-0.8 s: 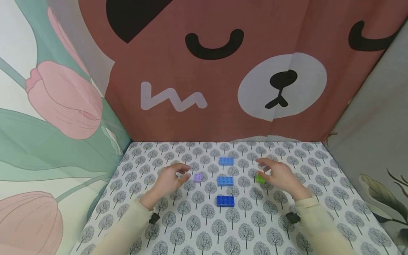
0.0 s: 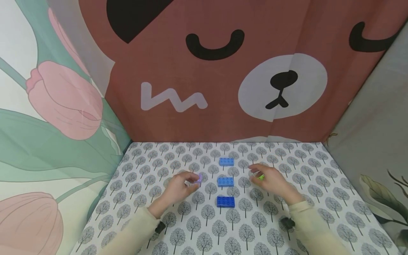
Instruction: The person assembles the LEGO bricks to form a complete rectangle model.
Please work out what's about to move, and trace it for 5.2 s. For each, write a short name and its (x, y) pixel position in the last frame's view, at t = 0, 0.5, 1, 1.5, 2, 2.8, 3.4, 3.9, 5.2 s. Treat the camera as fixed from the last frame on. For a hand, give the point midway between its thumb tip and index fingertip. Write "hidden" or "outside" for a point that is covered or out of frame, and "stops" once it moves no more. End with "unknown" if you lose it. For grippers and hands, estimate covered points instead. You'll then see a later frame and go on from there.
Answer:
dark blue rectangular LEGO brick: (226, 202) (226, 202) (226, 202) (226, 202) (226, 202) (226, 202) (223, 200) (219, 196) (218, 192)
light blue rectangular LEGO brick: (226, 182) (226, 182) (226, 182) (226, 182) (226, 182) (225, 182) (226, 182) (230, 184) (235, 189)
left hand: (201, 183) (208, 191) (215, 198) (219, 200) (221, 200) (222, 203) (219, 200) (216, 197) (214, 192)
right hand: (251, 174) (246, 178) (241, 181) (238, 181) (236, 180) (233, 181) (233, 182) (237, 184) (243, 190)

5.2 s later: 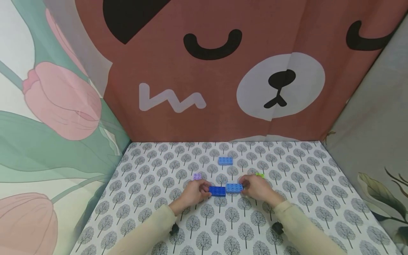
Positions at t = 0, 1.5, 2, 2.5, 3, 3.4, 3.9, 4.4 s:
right hand: (242, 189) (241, 192) (241, 185) (239, 172) (238, 166) (236, 163) (235, 161) (234, 160)

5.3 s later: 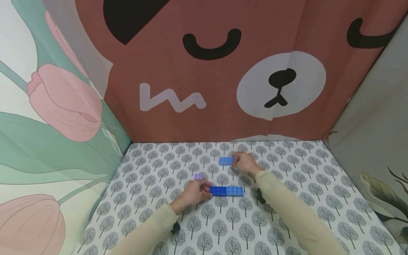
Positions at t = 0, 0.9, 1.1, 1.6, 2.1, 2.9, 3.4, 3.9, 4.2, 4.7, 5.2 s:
light blue rectangular LEGO brick: (226, 161) (226, 162) (227, 162) (228, 163) (229, 166) (229, 172) (229, 178) (229, 184) (228, 187) stops
right hand: (233, 161) (233, 163) (233, 163) (234, 164) (235, 166) (237, 174) (237, 180) (236, 186) (235, 188) stops

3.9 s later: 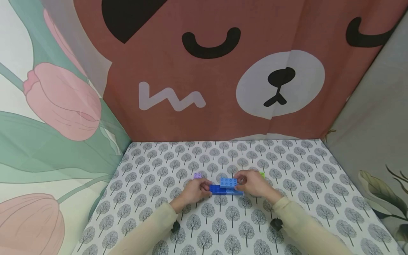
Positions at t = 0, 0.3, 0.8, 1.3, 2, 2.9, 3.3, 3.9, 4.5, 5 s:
left hand: (214, 190) (214, 190) (214, 190) (214, 190) (215, 188) (222, 186) stops

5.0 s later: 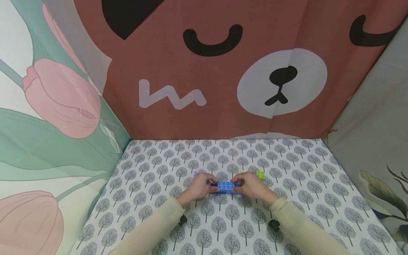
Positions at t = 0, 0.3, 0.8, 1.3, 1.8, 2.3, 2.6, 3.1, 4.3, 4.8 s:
right hand: (233, 188) (233, 188) (233, 188) (234, 187) (240, 182) (249, 177) (252, 176) (258, 173) (264, 174) (263, 176)

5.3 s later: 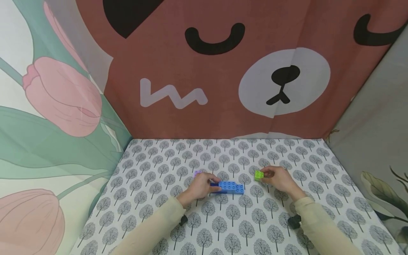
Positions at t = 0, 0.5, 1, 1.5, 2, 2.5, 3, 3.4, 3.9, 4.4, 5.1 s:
lime green square LEGO brick: (259, 175) (256, 177) (251, 180) (247, 183) (242, 186) stops
right hand: (262, 176) (258, 178) (254, 182) (250, 184) (245, 187) (243, 188) stops

